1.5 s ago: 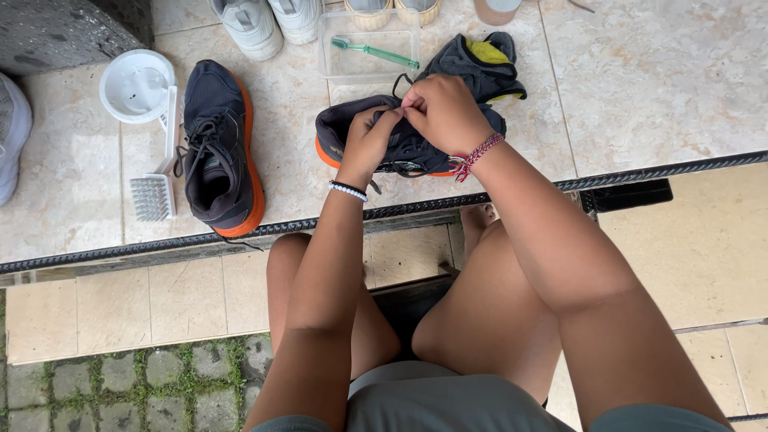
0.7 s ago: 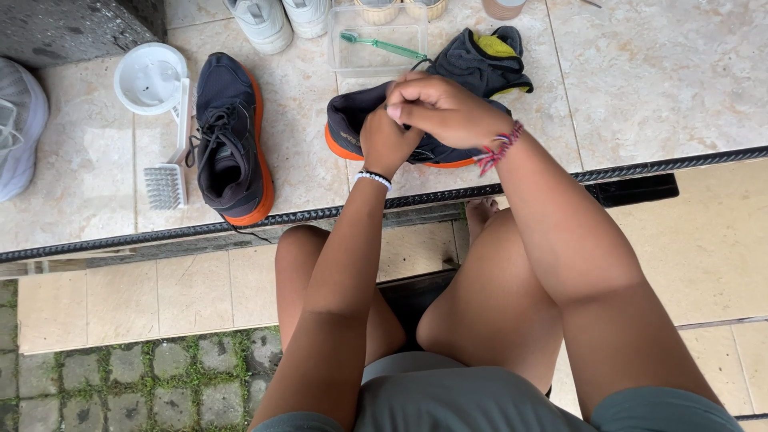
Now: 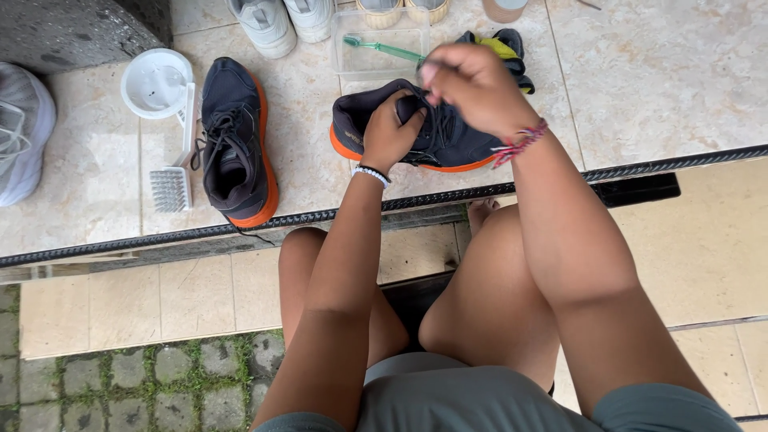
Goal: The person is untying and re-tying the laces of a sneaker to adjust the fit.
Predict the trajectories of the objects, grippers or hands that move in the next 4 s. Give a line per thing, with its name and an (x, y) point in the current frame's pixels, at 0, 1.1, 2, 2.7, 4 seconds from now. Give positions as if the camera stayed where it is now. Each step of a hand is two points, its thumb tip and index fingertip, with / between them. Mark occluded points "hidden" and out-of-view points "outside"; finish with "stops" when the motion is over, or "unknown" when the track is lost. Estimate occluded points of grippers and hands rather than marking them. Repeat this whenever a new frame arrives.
black shoelace: (433, 106) (424, 89) (424, 82) (416, 70) (421, 48)
left hand: (424, 110)/(417, 99) (422, 111)/(427, 99) (432, 99)/(400, 126) (411, 104)/(388, 126) (440, 61)/(423, 80)
right hand: (425, 74)/(422, 83) (415, 89)/(442, 99) (436, 88)/(457, 104) (452, 47)/(455, 62) (426, 50)/(410, 40)

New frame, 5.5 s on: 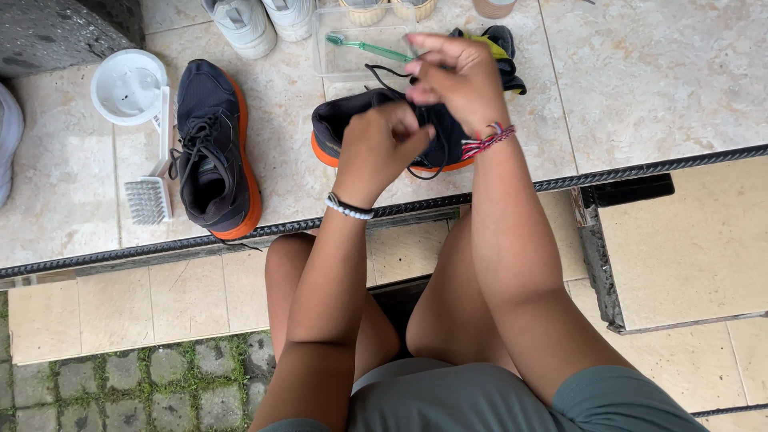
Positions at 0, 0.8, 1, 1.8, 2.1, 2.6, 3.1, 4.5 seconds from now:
navy sneaker with orange sole: (420, 130) (407, 131) (406, 134) (405, 130) (404, 128) (405, 128) (403, 128) (404, 117)
black shoelace: (406, 96) (416, 112) (415, 120) (410, 116) (405, 116) (412, 117) (407, 114) (407, 107)
left hand: (429, 133)/(409, 143) (401, 138)/(403, 119) (401, 129)/(400, 122) (404, 142)/(404, 127) (403, 142)/(403, 128) (401, 137)/(401, 128) (400, 138)/(402, 129) (403, 127)/(397, 117)
right hand: (414, 69)/(410, 39) (421, 119)/(416, 111) (426, 130)/(424, 134) (417, 132)/(419, 136) (409, 131)/(409, 133) (423, 130)/(419, 135) (422, 132)/(420, 142) (419, 120)/(416, 127)

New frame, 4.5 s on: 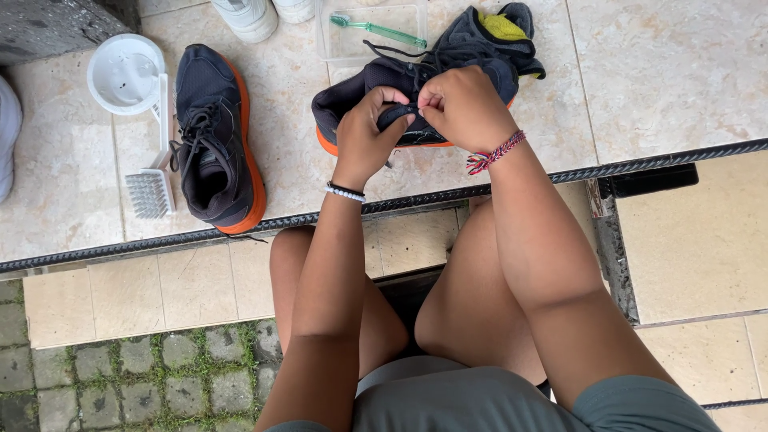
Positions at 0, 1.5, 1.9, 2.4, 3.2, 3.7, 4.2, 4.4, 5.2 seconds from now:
left hand: (411, 115)/(405, 104) (401, 112)/(407, 106) (402, 113)/(404, 112) (404, 115)/(406, 114) (402, 112)/(405, 113) (398, 132)/(404, 105) stops
right hand: (428, 108)/(425, 115) (428, 113)/(432, 127) (424, 113)/(425, 125) (426, 116)/(423, 124) (415, 117)/(417, 125) (406, 117)/(402, 112) (412, 94)/(410, 94) (411, 113)/(407, 114) (438, 48)/(440, 48)

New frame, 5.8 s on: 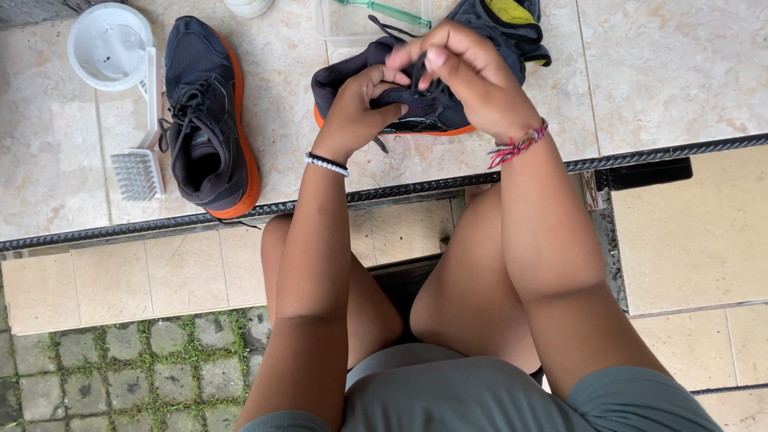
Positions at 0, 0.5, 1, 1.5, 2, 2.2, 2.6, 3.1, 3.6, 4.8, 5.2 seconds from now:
black shoelace: (420, 74) (419, 76) (417, 74) (417, 65) (412, 68) (410, 67) (422, 63) (436, 60) (425, 69) (419, 74) (413, 72)
left hand: (405, 108)/(410, 84) (406, 111)/(410, 87) (404, 106)/(408, 86) (411, 110)/(411, 81) (397, 97)/(402, 100) (374, 81)/(374, 79) (387, 79)/(385, 49) (415, 107)/(417, 130) (389, 55)/(403, 42) (390, 47)/(396, 54) (396, 46)/(400, 61)
right hand: (430, 53)/(412, 68) (418, 104)/(438, 117) (414, 54)/(414, 84) (414, 55)/(413, 56) (438, 31)/(438, 41) (460, 28)/(443, 19) (477, 49)/(450, 35) (470, 31)/(450, 36) (431, 68)/(434, 55) (439, 63)/(426, 61) (421, 72)/(412, 69)

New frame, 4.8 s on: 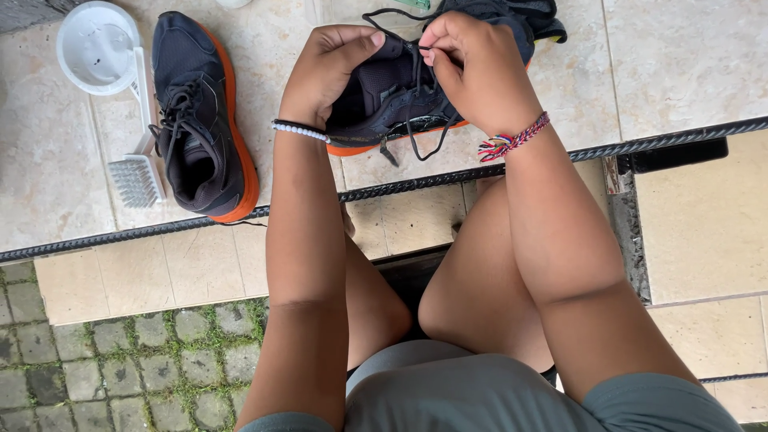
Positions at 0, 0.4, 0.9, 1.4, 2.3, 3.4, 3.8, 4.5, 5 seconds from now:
navy sneaker with orange sole: (406, 94) (409, 91) (406, 96) (403, 98) (402, 105) (399, 109) (400, 111) (403, 112) (406, 106)
black shoelace: (416, 66) (410, 63) (405, 57) (397, 66) (401, 67) (396, 59) (397, 63) (400, 58) (392, 48)
left hand: (384, 36)/(392, 42) (390, 35)/(396, 51) (385, 35)/(393, 54) (385, 54)/(395, 52) (388, 52)/(400, 49) (384, 54)/(394, 50) (384, 58)/(391, 48) (392, 59)/(392, 50) (387, 50)/(393, 39)
right hand: (438, 53)/(423, 50) (420, 62)/(409, 60) (408, 55)/(405, 55) (407, 69)/(400, 60) (404, 78)/(420, 79) (395, 71)/(412, 88) (399, 76)/(411, 89) (406, 79)/(416, 81) (403, 69)/(401, 71)

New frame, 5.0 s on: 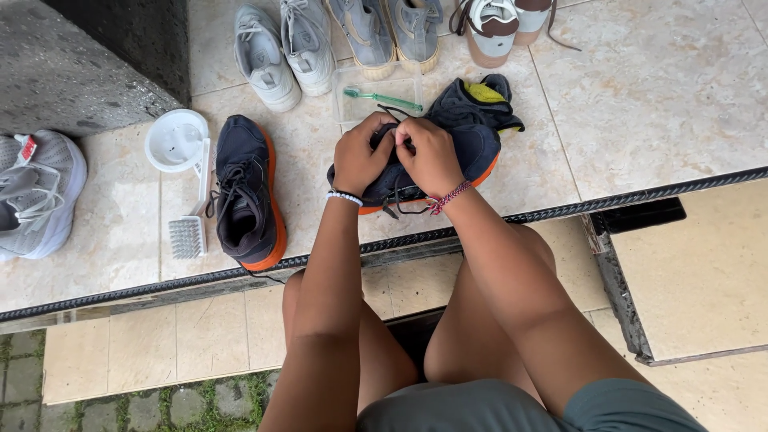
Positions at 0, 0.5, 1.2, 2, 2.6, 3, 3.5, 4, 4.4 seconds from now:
black shoelace: (395, 130) (401, 130) (397, 131) (409, 132) (405, 126) (407, 152) (412, 121) (397, 113) (410, 96)
left hand: (392, 131)/(396, 124) (397, 145)/(400, 130) (398, 146)/(386, 139) (394, 150)/(394, 112) (385, 150)/(402, 108) (400, 137)/(402, 143) (393, 117)/(385, 94) (392, 113)/(406, 99) (339, 98)/(379, 101)
right hand: (403, 143)/(402, 144) (403, 138)/(407, 132) (404, 128)/(399, 124) (429, 103)/(425, 124) (420, 121)/(431, 137) (392, 122)/(392, 138) (421, 123)/(423, 132) (405, 123)/(396, 135) (453, 96)/(452, 106)

